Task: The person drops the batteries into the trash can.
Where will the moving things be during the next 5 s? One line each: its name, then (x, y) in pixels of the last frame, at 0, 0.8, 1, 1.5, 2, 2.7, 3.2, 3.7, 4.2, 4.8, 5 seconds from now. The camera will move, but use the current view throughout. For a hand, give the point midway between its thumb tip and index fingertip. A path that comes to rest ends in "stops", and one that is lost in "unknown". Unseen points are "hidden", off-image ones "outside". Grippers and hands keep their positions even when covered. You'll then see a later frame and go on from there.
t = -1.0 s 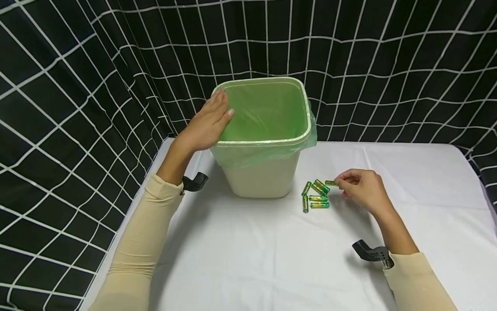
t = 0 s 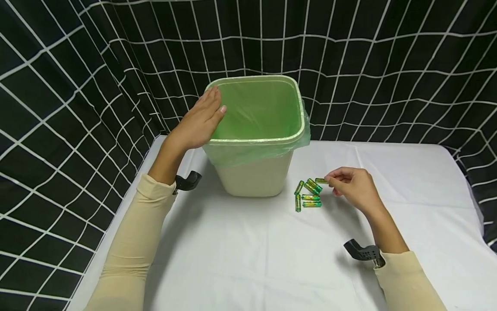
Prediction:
green and gold battery: (322, 181) (322, 172) (321, 167) (322, 136) (296, 116) (264, 116) (256, 119) hidden hidden hidden hidden
right hand: (329, 177) (331, 170) (332, 166) (335, 139) (310, 118) (277, 115) (269, 118) (268, 121) (279, 115) (304, 124) (311, 130)

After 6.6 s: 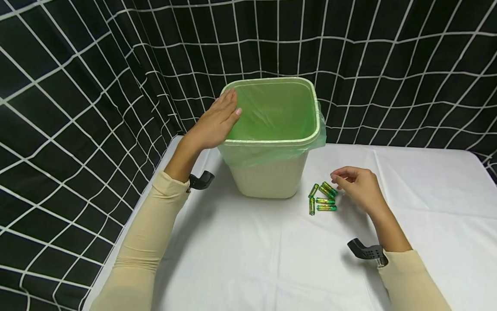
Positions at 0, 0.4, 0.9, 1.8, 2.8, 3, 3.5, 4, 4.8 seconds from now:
green and gold battery: (329, 188) (329, 188) (326, 188) (329, 187) (326, 175) (328, 173) (330, 171) (331, 172) (342, 117)
right hand: (336, 174) (335, 181) (335, 185) (338, 186) (338, 168) (339, 167) (342, 164) (345, 163) (354, 110)

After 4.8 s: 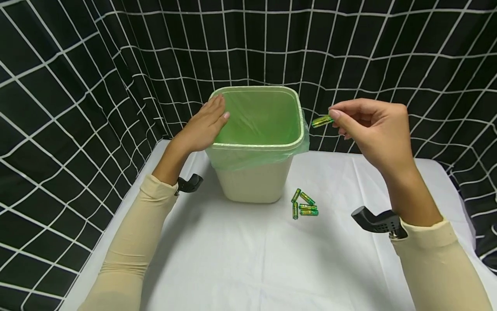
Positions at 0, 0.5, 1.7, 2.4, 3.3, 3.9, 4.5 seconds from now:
green and gold battery: (322, 121) (288, 99) (256, 119) hidden hidden hidden hidden
right hand: (335, 118) (300, 98) (264, 115) (282, 108) (328, 141) (333, 161) (324, 171)

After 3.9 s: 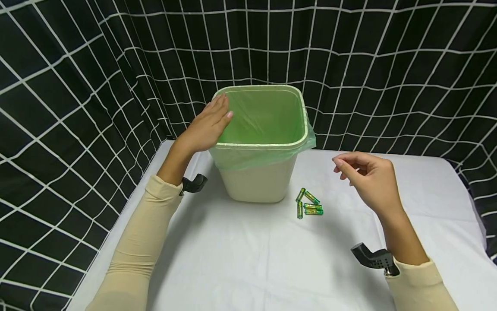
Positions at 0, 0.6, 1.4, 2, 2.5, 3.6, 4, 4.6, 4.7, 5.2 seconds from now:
green and gold battery: (312, 198) (312, 198) (312, 198) (310, 198) (309, 198) (318, 170) (321, 154) (317, 121) (309, 117) (272, 114)
right hand: (337, 161) (328, 170) (319, 187) (318, 192) (319, 196) (330, 169) (335, 152) (335, 122) (329, 119) (294, 114)

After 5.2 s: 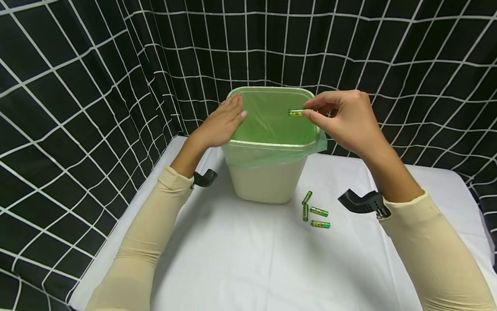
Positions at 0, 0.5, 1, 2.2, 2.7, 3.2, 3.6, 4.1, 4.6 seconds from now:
green and gold battery: (296, 112) (276, 122) (268, 132) hidden hidden hidden hidden hidden hidden
right hand: (310, 116) (288, 122) (278, 130) (321, 139) (327, 166) (323, 182) (324, 186) (328, 192) (325, 206)

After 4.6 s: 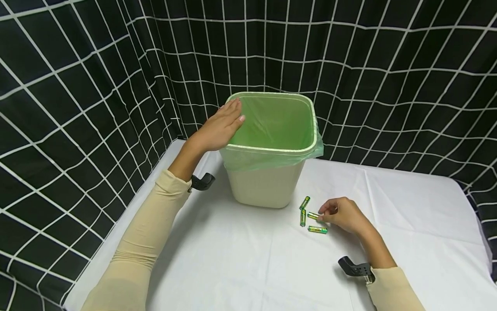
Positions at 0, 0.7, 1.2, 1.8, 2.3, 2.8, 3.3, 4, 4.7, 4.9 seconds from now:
green and gold battery: (315, 216) (318, 213) (321, 207) (325, 198) (325, 197) (325, 198) (324, 199) (319, 191) (309, 147) (303, 139)
right hand: (323, 211) (326, 210) (330, 200) (332, 190) (332, 187) (332, 187) (333, 189) (333, 183) (321, 143) (314, 134)

